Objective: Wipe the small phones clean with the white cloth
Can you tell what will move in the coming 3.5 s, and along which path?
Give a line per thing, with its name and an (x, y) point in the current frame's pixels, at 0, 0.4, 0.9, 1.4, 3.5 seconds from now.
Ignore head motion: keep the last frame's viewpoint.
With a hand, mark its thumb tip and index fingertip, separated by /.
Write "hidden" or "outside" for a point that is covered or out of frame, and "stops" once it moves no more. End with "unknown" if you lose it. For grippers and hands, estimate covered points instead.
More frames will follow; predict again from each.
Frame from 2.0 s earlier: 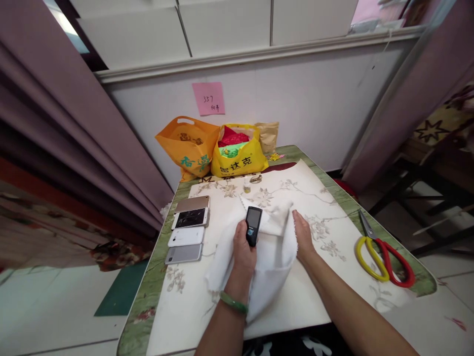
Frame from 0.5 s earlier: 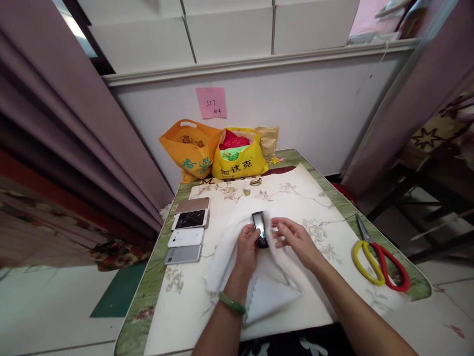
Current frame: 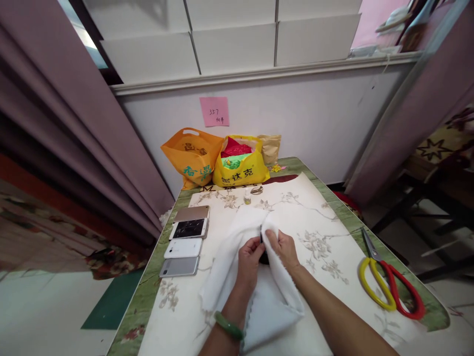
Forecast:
small black phone: (264, 251) (270, 251) (274, 235) (272, 226) (267, 241)
white cloth: (259, 280) (261, 275) (258, 270) (261, 274) (261, 281)
left hand: (266, 245)/(266, 241) (273, 245)/(273, 244) (277, 250)/(276, 254) (269, 242)/(266, 243) (271, 248)/(265, 246)
right hand: (268, 231)/(270, 243) (273, 227)/(274, 233) (283, 219)/(280, 230) (268, 231)/(269, 233) (280, 228)/(273, 231)

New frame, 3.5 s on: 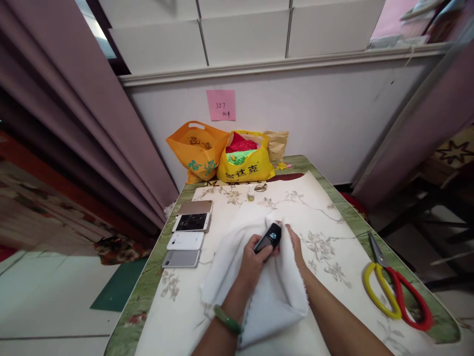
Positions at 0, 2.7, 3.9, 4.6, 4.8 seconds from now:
left hand: (272, 247)/(266, 244) (251, 233)/(263, 232) (254, 233)/(263, 236) (276, 252)/(262, 228) (278, 253)/(264, 229)
right hand: (282, 227)/(275, 230) (257, 249)/(261, 223) (264, 247)/(260, 248) (282, 225)/(277, 226) (276, 228)/(274, 230)

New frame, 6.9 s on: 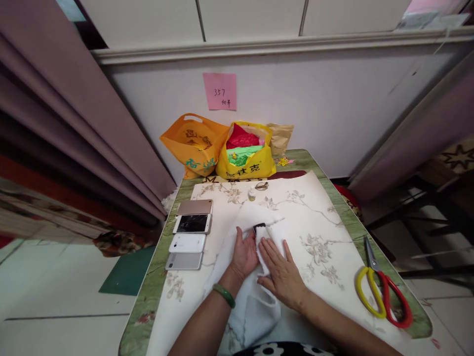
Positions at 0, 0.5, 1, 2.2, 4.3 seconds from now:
small black phone: (258, 230) (258, 234) (259, 239) (263, 237) (267, 246)
right hand: (258, 274)/(260, 243) (259, 251)/(264, 227) (269, 273)/(266, 251) (270, 258)/(267, 250) unknown

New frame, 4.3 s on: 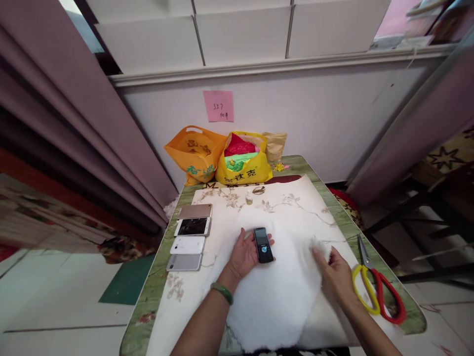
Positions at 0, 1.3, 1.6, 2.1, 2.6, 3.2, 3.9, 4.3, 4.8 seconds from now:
small black phone: (263, 245) (263, 248) (263, 244) (263, 248) (260, 235) (261, 231) (261, 239) (259, 239) (261, 244)
left hand: (246, 230)/(263, 231) (248, 230)/(266, 233) (248, 229)/(266, 232) (247, 230)/(265, 231) (248, 230)/(264, 231) (248, 229)/(266, 232) (245, 228)/(265, 227) (249, 227)/(265, 231) (261, 237)/(265, 234)

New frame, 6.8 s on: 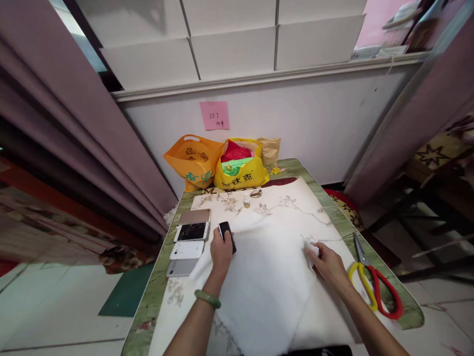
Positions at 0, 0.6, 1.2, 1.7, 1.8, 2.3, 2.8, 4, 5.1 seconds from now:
small black phone: (227, 237) (257, 251) (259, 255) (255, 240) (254, 239) (258, 236) (264, 254) (264, 242) (264, 240)
white cloth: (263, 282) (254, 288) (253, 288) (253, 286) (254, 285) (255, 284) (256, 290) (258, 285) (259, 286)
left hand: (229, 233)/(227, 234) (260, 248)/(256, 244) (262, 249)/(262, 248) (250, 234)/(250, 236) (248, 233)/(247, 235) (250, 236)/(248, 236) (267, 253)/(266, 250) (266, 236)/(263, 239) (266, 238)/(264, 246)
right hand: (308, 250)/(310, 249) (269, 236)/(267, 239) (263, 239)/(262, 242) (264, 242)/(263, 247) (265, 241)/(264, 246) (282, 232)/(277, 242) (275, 238)/(279, 251) (273, 239)/(268, 245) (275, 243)/(271, 249)

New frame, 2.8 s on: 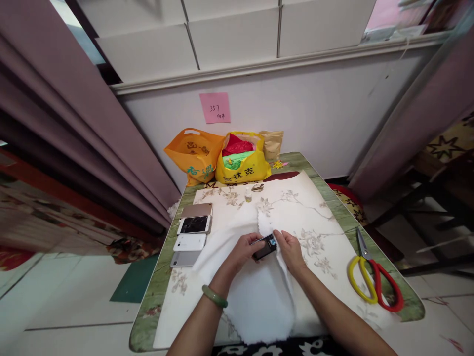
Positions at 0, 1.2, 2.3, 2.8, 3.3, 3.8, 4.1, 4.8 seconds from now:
small black phone: (264, 247) (264, 235) (264, 233) (262, 241) (260, 232) (256, 248) (256, 241) (258, 241)
left hand: (266, 246)/(266, 243) (267, 230)/(264, 232) (266, 231)/(264, 239) (265, 241)/(264, 233) (244, 234)/(259, 235) (245, 233)/(264, 232) (241, 234)/(261, 231) (241, 234)/(259, 231)
right hand: (276, 232)/(279, 244) (273, 233)/(269, 238) (275, 237)/(272, 242) (303, 233)/(296, 226) (265, 282)/(255, 258) (257, 255)/(259, 230) (262, 275)/(258, 248) (278, 239)/(281, 241)

